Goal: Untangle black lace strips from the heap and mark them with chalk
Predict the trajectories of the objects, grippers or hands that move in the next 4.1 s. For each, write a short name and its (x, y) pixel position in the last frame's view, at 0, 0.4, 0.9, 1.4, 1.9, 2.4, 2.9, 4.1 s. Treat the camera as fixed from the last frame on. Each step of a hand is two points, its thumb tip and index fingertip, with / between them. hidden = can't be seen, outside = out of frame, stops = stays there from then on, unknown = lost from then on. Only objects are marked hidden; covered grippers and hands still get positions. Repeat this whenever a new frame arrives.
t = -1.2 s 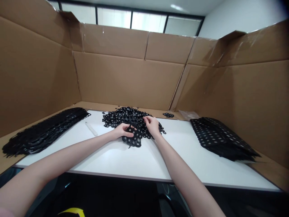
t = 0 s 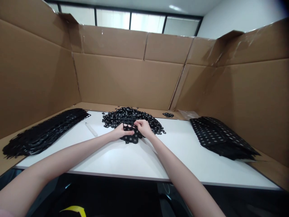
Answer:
left hand: (135, 133)/(135, 132) (134, 134)/(135, 130) (134, 131)/(134, 128) (134, 131)/(132, 132) (135, 131)/(125, 133) (134, 134)/(135, 132) (133, 128)/(128, 126) (132, 133)/(130, 130)
right hand: (135, 122)/(135, 127) (151, 115)/(148, 118) (136, 121)/(134, 120) (131, 124)/(130, 123) (132, 123)/(131, 128) (152, 114)/(148, 117) (135, 122)/(134, 121) (132, 124)/(133, 127)

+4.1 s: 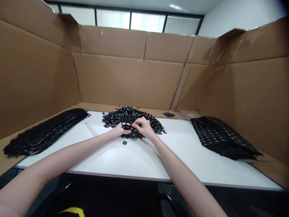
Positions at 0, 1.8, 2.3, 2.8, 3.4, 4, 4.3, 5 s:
right hand: (132, 124)/(133, 127) (138, 118)/(136, 121) (138, 117)/(135, 117) (138, 120)/(138, 119) (128, 126)/(130, 129) (129, 124)/(130, 130) (130, 123)/(130, 125) (140, 118)/(138, 119)

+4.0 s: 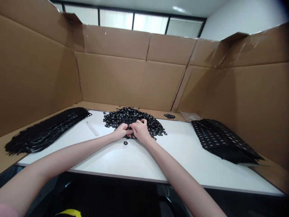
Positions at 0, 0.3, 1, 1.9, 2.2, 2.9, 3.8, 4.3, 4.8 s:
left hand: (136, 133)/(134, 135) (136, 132)/(133, 135) (135, 129)/(133, 132) (136, 131)/(135, 130) (135, 131)/(133, 130) (132, 128)/(132, 127) (135, 129)/(133, 129) (135, 129)/(134, 126) (135, 128)/(133, 127)
right hand: (131, 125)/(131, 130) (131, 123)/(131, 126) (141, 119)/(139, 120) (137, 120)/(136, 126) (148, 116)/(145, 119) (133, 125)/(134, 123) (137, 121)/(134, 124) (141, 119)/(138, 119) (139, 119)/(139, 122)

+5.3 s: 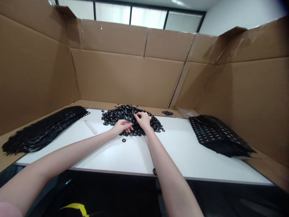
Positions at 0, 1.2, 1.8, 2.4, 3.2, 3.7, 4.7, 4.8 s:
left hand: (133, 124)/(133, 125) (136, 129)/(133, 130) (132, 122)/(130, 126) (132, 124)/(130, 128) (132, 122)/(131, 126) (131, 123)/(130, 126) (132, 118)/(129, 121) (132, 118)/(129, 121)
right hand: (135, 114)/(136, 117) (139, 114)/(138, 118) (139, 113)/(140, 114) (130, 121)/(130, 122) (129, 119)/(132, 123) (129, 119)/(131, 123) (130, 115)/(132, 119) (130, 116)/(131, 118)

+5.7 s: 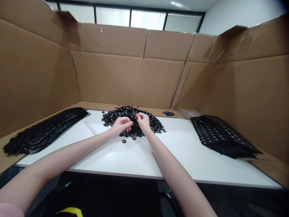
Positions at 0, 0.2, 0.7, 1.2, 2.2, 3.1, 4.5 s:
black perforated strip: (134, 122) (133, 123) (129, 122) (132, 124) (128, 123) (131, 122) (129, 126)
left hand: (134, 122)/(131, 126) (132, 123)/(128, 127) (127, 117)/(126, 119) (130, 122)/(127, 123) (129, 119)/(127, 120) (127, 119)/(125, 121) (129, 121)/(127, 121)
right hand: (136, 114)/(137, 119) (147, 111)/(146, 116) (132, 117)/(132, 117) (133, 117)/(134, 116) (129, 118)/(129, 123) (139, 113)/(135, 114) (126, 121)/(129, 121)

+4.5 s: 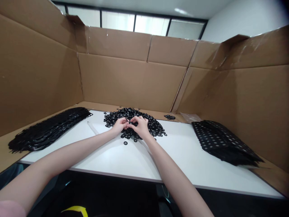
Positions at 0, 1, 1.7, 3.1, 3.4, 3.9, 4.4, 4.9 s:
black perforated strip: (130, 127) (131, 125) (132, 125) (129, 126) (130, 126) (134, 125) (131, 110) (130, 101)
left hand: (131, 123)/(129, 123) (131, 121)/(129, 121) (135, 125)/(133, 125) (130, 122)/(127, 124) (132, 123)/(128, 124) (131, 120)/(129, 123) (133, 100)/(131, 103) (133, 83)/(132, 85)
right hand: (128, 123)/(131, 123) (135, 115)/(134, 119) (133, 117)/(133, 120) (130, 120)/(128, 123) (132, 117)/(132, 125) (148, 112)/(143, 116) (143, 119)/(142, 119) (137, 120)/(135, 121)

